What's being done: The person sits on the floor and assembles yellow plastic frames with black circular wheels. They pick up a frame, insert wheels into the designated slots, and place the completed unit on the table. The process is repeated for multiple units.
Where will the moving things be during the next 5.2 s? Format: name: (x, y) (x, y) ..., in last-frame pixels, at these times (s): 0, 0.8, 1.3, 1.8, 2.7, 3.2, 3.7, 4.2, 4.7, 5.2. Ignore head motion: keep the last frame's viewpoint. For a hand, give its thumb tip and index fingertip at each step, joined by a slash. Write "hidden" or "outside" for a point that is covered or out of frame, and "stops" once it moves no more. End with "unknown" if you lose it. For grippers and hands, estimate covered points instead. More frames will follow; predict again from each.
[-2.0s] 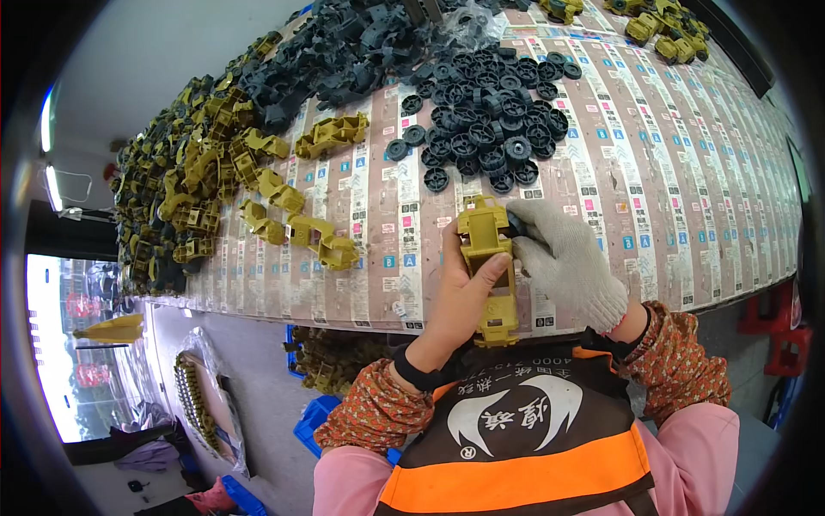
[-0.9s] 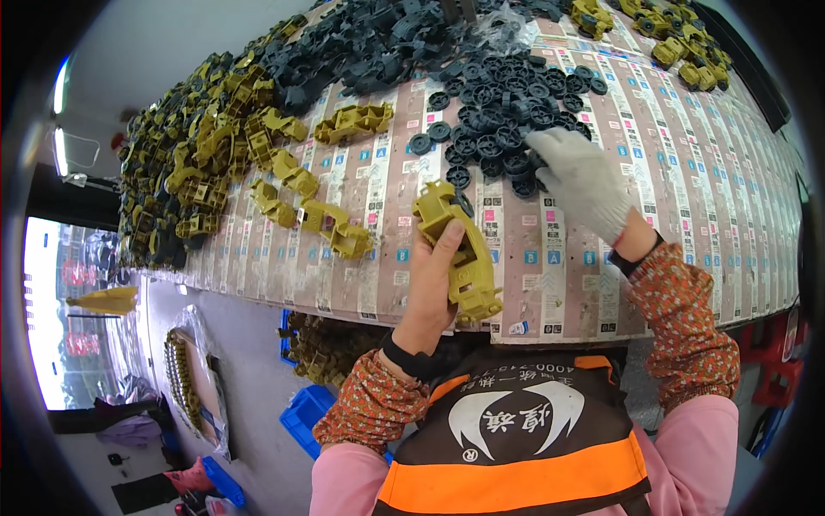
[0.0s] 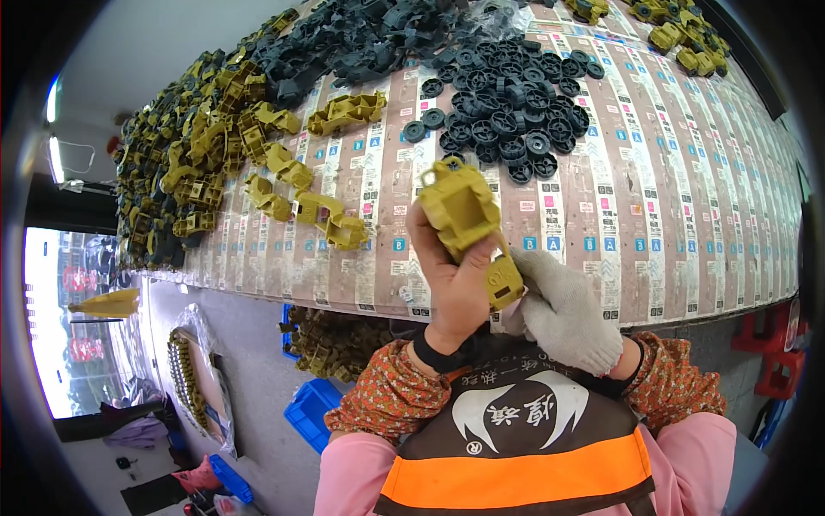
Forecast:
yellow plastic toy car frame: (472, 236) (500, 242) (471, 259) (513, 270) (480, 256) (478, 241) (486, 245) (511, 217) (686, 90) (733, 86)
black plastic wheel: (452, 164) (441, 231) (461, 230) (481, 228) hidden hidden hidden (467, 193) hidden hidden
black plastic wheel: (544, 165) (544, 165) (548, 169) (534, 217) (491, 192) (466, 178) (476, 187) hidden hidden hidden
black plastic wheel: hidden hidden hidden hidden (532, 148) (521, 253) (524, 265) hidden hidden hidden
left hand: (490, 233)/(436, 191) (464, 235)/(448, 198) (468, 225)/(457, 203) (519, 251)/(482, 197) (484, 222)/(454, 187) (462, 205)/(433, 172) (485, 218)/(418, 174) (524, 210)/(448, 156) (313, 208)/(273, 209) (346, 215)/(336, 201)
right hand: (530, 297)/(512, 265) (550, 262)/(544, 251) (549, 176)/(550, 163) (536, 232)/(526, 207) (541, 159)/(537, 138) (533, 264)/(515, 241) (543, 286)/(524, 250) (524, 297)/(537, 228) (685, 85)/(681, 88) (605, 73)/(609, 59)

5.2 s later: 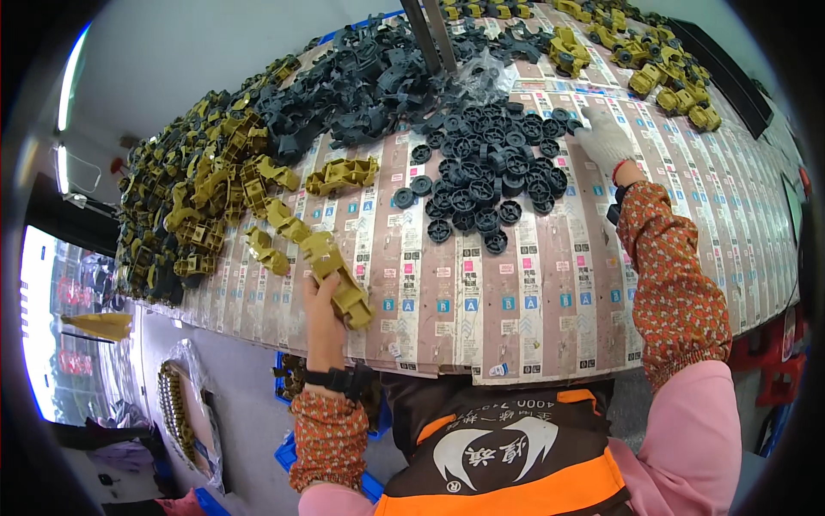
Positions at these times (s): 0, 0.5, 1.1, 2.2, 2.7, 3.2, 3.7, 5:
yellow plastic toy car frame: (335, 277) (427, 296) (476, 319) (434, 321) (450, 320) (450, 322) (435, 317) (435, 317)
black plastic wheel: (574, 126) (563, 157) (493, 259) (434, 268) (447, 268) (451, 269) (424, 263) (429, 265)
black plastic wheel: hidden (540, 203) (540, 203) (516, 218) (489, 314) (484, 308) (481, 335) (481, 334)
left hand: (338, 275)/(329, 261) (422, 272)/(426, 259) (485, 303)/(462, 268) (426, 298)/(437, 289) (445, 291)/(448, 276) (444, 295)/(452, 287) (429, 293)/(427, 280) (442, 306)/(403, 274)
right hand: (583, 128)/(587, 112) (566, 162)/(570, 153) (508, 275)/(494, 255) (513, 226)/(517, 207) (491, 325)/(482, 295) (492, 323)/(486, 298) (493, 349)/(483, 320) (493, 344)/(485, 319)

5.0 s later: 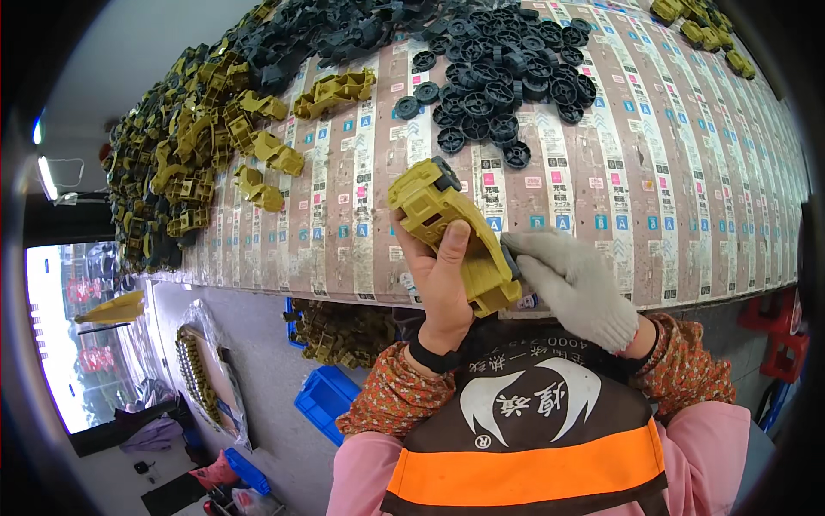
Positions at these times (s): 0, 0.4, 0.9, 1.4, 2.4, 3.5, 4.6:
yellow plastic toy car frame: (456, 239) (470, 233) (462, 252) (491, 272) (488, 249) (444, 236) (497, 203)
black plastic wheel: (446, 174) hidden hidden hidden hidden hidden (445, 204)
black plastic wheel: (517, 155) (517, 155) (526, 158) (516, 179) (513, 201) (437, 183) hidden
left hand: (464, 225)/(414, 190) (481, 224)/(418, 185) (466, 231)/(448, 189) (474, 228)/(493, 200) (504, 239)/(464, 194) (424, 208)/(424, 191) (503, 217)/(416, 167)
right hand: (525, 271)/(513, 241) (520, 275)/(503, 247) (531, 158)/(540, 143) (526, 180)/(522, 166) (527, 220)/(517, 187) (509, 140)/(507, 127) (517, 276)/(509, 219)

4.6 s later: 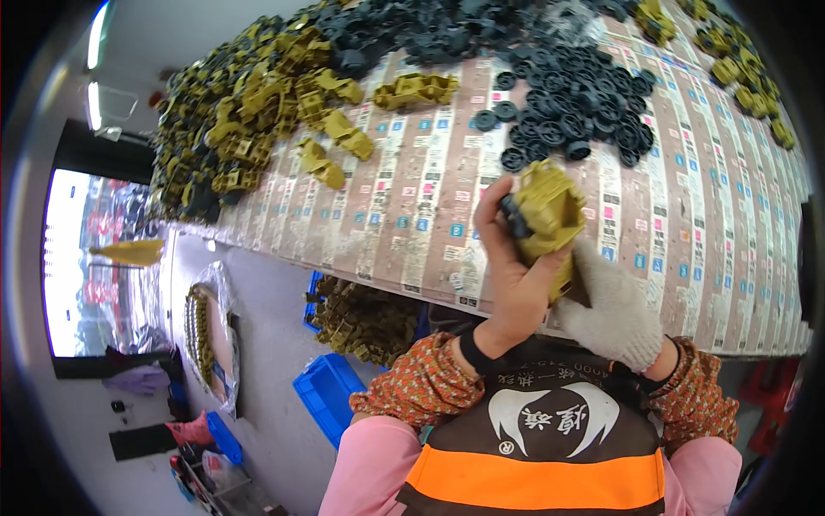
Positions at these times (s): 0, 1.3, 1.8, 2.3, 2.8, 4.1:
yellow plastic toy car frame: (550, 226) (735, 114) stops
yellow plastic toy car frame: (348, 134) (362, 154) (482, 231) (525, 263) (526, 265) (508, 244)
black plastic wheel: hidden hidden (562, 184) (556, 201) (555, 214) (508, 185)
left hand: (565, 235)/(498, 174) (352, 162)/(361, 139) (479, 215)/(488, 200) (534, 243)/(521, 218) (534, 245)/(521, 221) (508, 225)/(510, 213)
right hand: (563, 293)/(565, 240) (567, 138)/(558, 121) (549, 203)/(544, 179) (562, 225)/(561, 214) (563, 223)/(548, 216) (587, 227)/(580, 210)

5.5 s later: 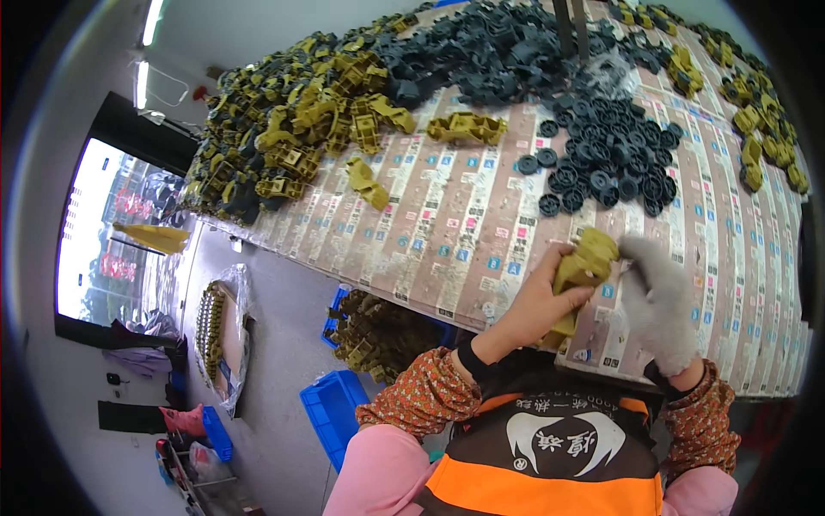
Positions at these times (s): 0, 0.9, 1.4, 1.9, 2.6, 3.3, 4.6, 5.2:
yellow plastic toy car frame: (576, 284) (554, 263) (566, 282) (576, 290) (575, 295) (590, 298) (554, 269) (563, 267)
black plastic wheel: hidden (658, 182) (613, 243) (608, 260) (606, 261) hidden (561, 222) (567, 227)
black plastic wheel: hidden (656, 205) (656, 205) (656, 205) (656, 205) (656, 205) (605, 291) (603, 302)
left hand: (584, 294)/(573, 247) (561, 248)/(562, 230) (572, 262)/(567, 243) (593, 284)/(566, 229) (592, 290)/(568, 236) (606, 301)/(589, 241) (553, 237)/(547, 227) (573, 250)/(520, 214)
right hand: (621, 283)/(615, 253) (662, 189)/(666, 174) (615, 245)/(615, 231) (612, 274)/(608, 246) (613, 265)/(608, 248) (631, 282)/(624, 247) (607, 298)/(607, 286) (601, 327)/(602, 295)

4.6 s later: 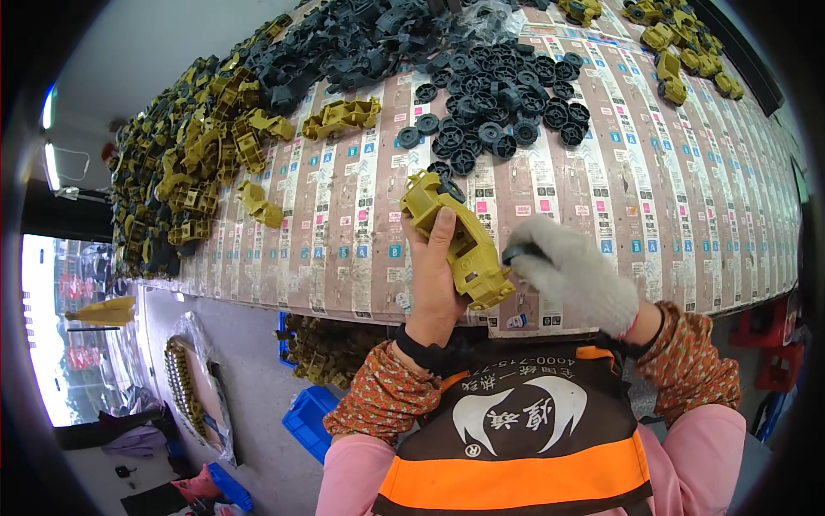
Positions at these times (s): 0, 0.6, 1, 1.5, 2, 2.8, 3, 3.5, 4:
yellow plastic toy car frame: (458, 243) (464, 238) (546, 136) (670, 77) stops
yellow plastic toy car frame: (342, 117) (342, 117) (342, 117) (340, 122) (345, 153) (492, 256) (504, 254) (505, 253) (466, 242)
black plastic wheel: hidden (423, 228) (506, 131) hidden hidden hidden hidden hidden hidden
black plastic wheel: (571, 134) (571, 134) (571, 134) (571, 134) (573, 139) (521, 203) (536, 211) (546, 222) (475, 199)
left hand: (443, 210)/(439, 200) (468, 219)/(401, 196) (520, 184)/(478, 138) (333, 132)/(337, 99) (331, 144)/(349, 129) (502, 242)/(489, 220) (516, 249)/(493, 218) (519, 252)/(495, 211) (474, 232)/(470, 209)
right hand: (524, 258)/(521, 245) (525, 291)/(517, 258) (557, 190)/(567, 167) (615, 102)/(615, 89) (581, 140)/(580, 126) (527, 216)/(524, 193) (539, 225)/(534, 201) (551, 229)/(540, 210) (568, 138)/(570, 125)

